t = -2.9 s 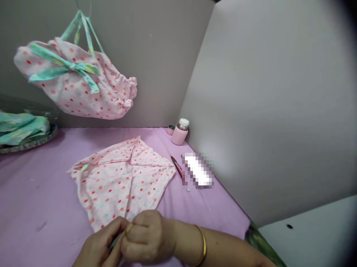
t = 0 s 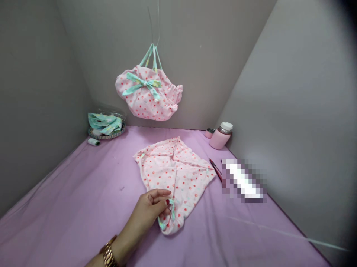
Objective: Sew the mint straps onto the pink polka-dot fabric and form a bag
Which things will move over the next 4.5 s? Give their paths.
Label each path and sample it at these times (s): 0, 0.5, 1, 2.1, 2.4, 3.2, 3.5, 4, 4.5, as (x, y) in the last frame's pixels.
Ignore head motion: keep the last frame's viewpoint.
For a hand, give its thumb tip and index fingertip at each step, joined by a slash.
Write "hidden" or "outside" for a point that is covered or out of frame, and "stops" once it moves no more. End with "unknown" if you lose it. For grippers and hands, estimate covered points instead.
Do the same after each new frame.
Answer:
sewing needle with white thread: hidden hidden (217, 177) (177, 197) (175, 208) (176, 197) (178, 204) stops

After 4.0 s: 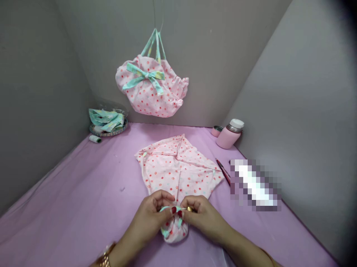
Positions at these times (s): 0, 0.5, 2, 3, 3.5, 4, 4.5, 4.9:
left hand: (177, 208)/(173, 202) (177, 209)/(173, 195) (173, 206)/(170, 193) (171, 205)/(171, 197) (171, 206)/(171, 198) (170, 210)/(176, 207) (173, 206)/(169, 194) (176, 205)/(168, 195)
right hand: (177, 215)/(181, 218) (178, 213)/(180, 217) (186, 213)/(176, 218) (186, 212)/(180, 223) (186, 212)/(179, 222) (185, 213)/(176, 222) (184, 213)/(173, 215) (183, 212)/(173, 215)

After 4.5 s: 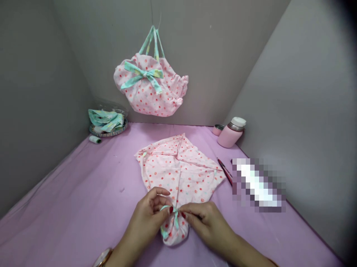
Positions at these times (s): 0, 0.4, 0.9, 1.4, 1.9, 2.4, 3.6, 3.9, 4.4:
sewing needle with white thread: (177, 211) (178, 211) (179, 217) (177, 214) (177, 209) (177, 203) (177, 208) (177, 209) (181, 199)
left hand: (173, 207)/(168, 195) (176, 207)/(168, 196) (179, 216)/(173, 204) (179, 216)/(172, 206) (179, 210)/(168, 204) (179, 212)/(168, 203) (173, 215)/(171, 203) (176, 213)/(171, 203) (176, 217)/(171, 204)
right hand: (185, 215)/(173, 217) (183, 214)/(173, 217) (184, 222)/(173, 226) (179, 219)/(172, 226) (179, 212)/(180, 217) (178, 207)/(176, 208) unknown

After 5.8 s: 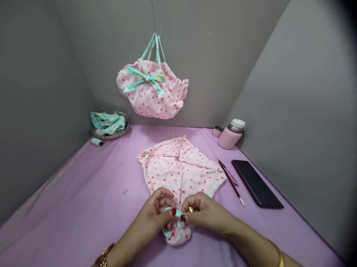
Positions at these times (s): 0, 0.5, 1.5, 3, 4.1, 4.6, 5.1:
sewing needle with white thread: (181, 211) (180, 209) (182, 210) (179, 201) (176, 201) stops
left hand: (179, 208)/(172, 199) (180, 209)/(177, 219) (180, 209)/(175, 216) (183, 212)/(179, 218) (181, 208)/(173, 212) stops
right hand: (179, 219)/(181, 221) (181, 214)/(181, 213) (179, 220)/(182, 223) (184, 199)/(178, 198) (258, 246)/(265, 254) unknown

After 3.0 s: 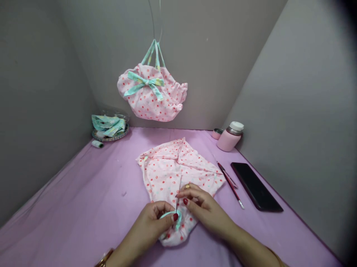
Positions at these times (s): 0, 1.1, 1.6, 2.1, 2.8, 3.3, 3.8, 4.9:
sewing needle with white thread: (177, 203) (174, 203) (172, 201) (174, 203) (178, 206) (181, 208) (181, 210) (177, 206)
left hand: (181, 215)/(177, 220) (178, 210)/(171, 214) (175, 210)/(171, 214) (178, 211)/(171, 217) (177, 215)/(175, 220) (179, 217)/(178, 222) (178, 219)/(178, 225) (178, 209)/(176, 217)
right hand: (182, 201)/(176, 200) (253, 248)/(261, 256) unknown

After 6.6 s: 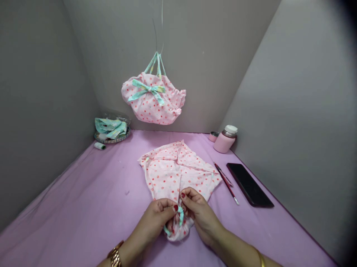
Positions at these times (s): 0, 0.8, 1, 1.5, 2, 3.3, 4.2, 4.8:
sewing needle with white thread: (181, 191) (203, 162) (208, 157) (189, 177) (180, 187) (185, 164) (178, 164) hidden
left hand: (182, 207)/(181, 215) (178, 213)/(176, 217) (176, 212)/(175, 216) (178, 211)/(176, 217) (177, 212)/(176, 217) (177, 215)/(177, 219) (186, 213)/(183, 228) (177, 198)/(174, 209)

